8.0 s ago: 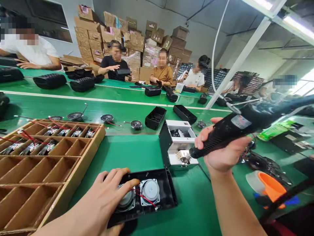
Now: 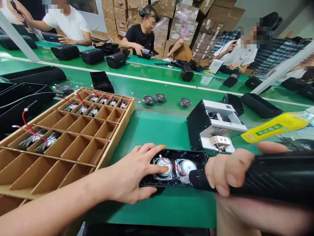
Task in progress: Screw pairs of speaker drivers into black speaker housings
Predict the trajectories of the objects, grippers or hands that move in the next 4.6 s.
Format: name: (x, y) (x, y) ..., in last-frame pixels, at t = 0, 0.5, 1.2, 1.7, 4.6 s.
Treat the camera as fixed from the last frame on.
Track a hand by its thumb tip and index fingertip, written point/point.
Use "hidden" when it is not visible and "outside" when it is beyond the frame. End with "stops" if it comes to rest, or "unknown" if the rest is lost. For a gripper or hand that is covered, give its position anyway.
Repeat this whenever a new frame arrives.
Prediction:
black electric screwdriver: hidden (240, 170) (236, 169) (236, 177) (200, 175)
black speaker housing with two drivers: (173, 168) (171, 170) (172, 170) (172, 170) (164, 170)
left hand: (150, 189)/(168, 172) (151, 192)/(168, 172) (152, 193)/(169, 171) (154, 194)/(169, 172) (147, 199)/(162, 169)

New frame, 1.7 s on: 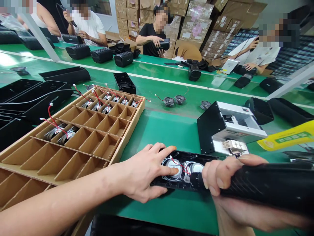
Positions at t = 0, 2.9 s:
black electric screwdriver: (260, 185) (217, 178)
black speaker housing with two drivers: (183, 171) (174, 170)
left hand: (163, 193)/(179, 173) (157, 197)/(172, 169)
right hand: outside/(244, 160) (233, 167)/(222, 152)

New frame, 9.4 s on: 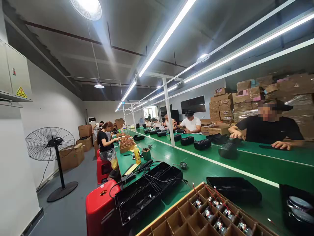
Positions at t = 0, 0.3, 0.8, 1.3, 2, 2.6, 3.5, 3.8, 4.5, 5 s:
left hand: (191, 188)/(204, 208) outside unknown

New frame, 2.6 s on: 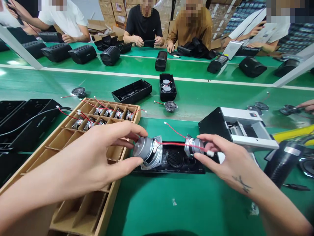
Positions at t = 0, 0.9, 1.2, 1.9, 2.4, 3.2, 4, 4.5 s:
silver speaker driver with red wire: hidden (144, 147) (155, 149) (157, 153) (157, 156) stops
silver speaker driver with red wire: (194, 147) (182, 152) (182, 154) (180, 157) (175, 156) stops
right hand: (196, 152)/(197, 140) (184, 158)/(182, 149) (188, 159)/(187, 148) (183, 161)/(179, 149) (175, 162)/(172, 150) (179, 159)/(175, 152) stops

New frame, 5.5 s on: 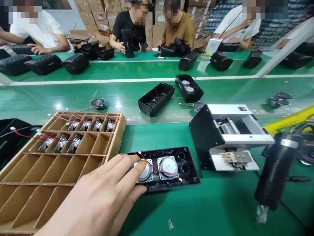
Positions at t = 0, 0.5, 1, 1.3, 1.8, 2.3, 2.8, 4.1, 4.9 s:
black electric screwdriver: (277, 170) hidden hidden hidden hidden hidden outside outside hidden
black speaker housing: (159, 170) (156, 171) (168, 190) (172, 194) (173, 198) (176, 199) (175, 198) (175, 198) (181, 197)
silver speaker driver with red wire: (143, 170) (162, 189) (185, 212) stops
left hand: (144, 185)/(151, 169) (152, 186)/(171, 163) (155, 191)/(183, 191) (159, 198)/(189, 195) (165, 218)/(192, 199) (180, 231)/(192, 201) (174, 220)/(194, 201) (178, 219)/(194, 198) (163, 217)/(197, 202)

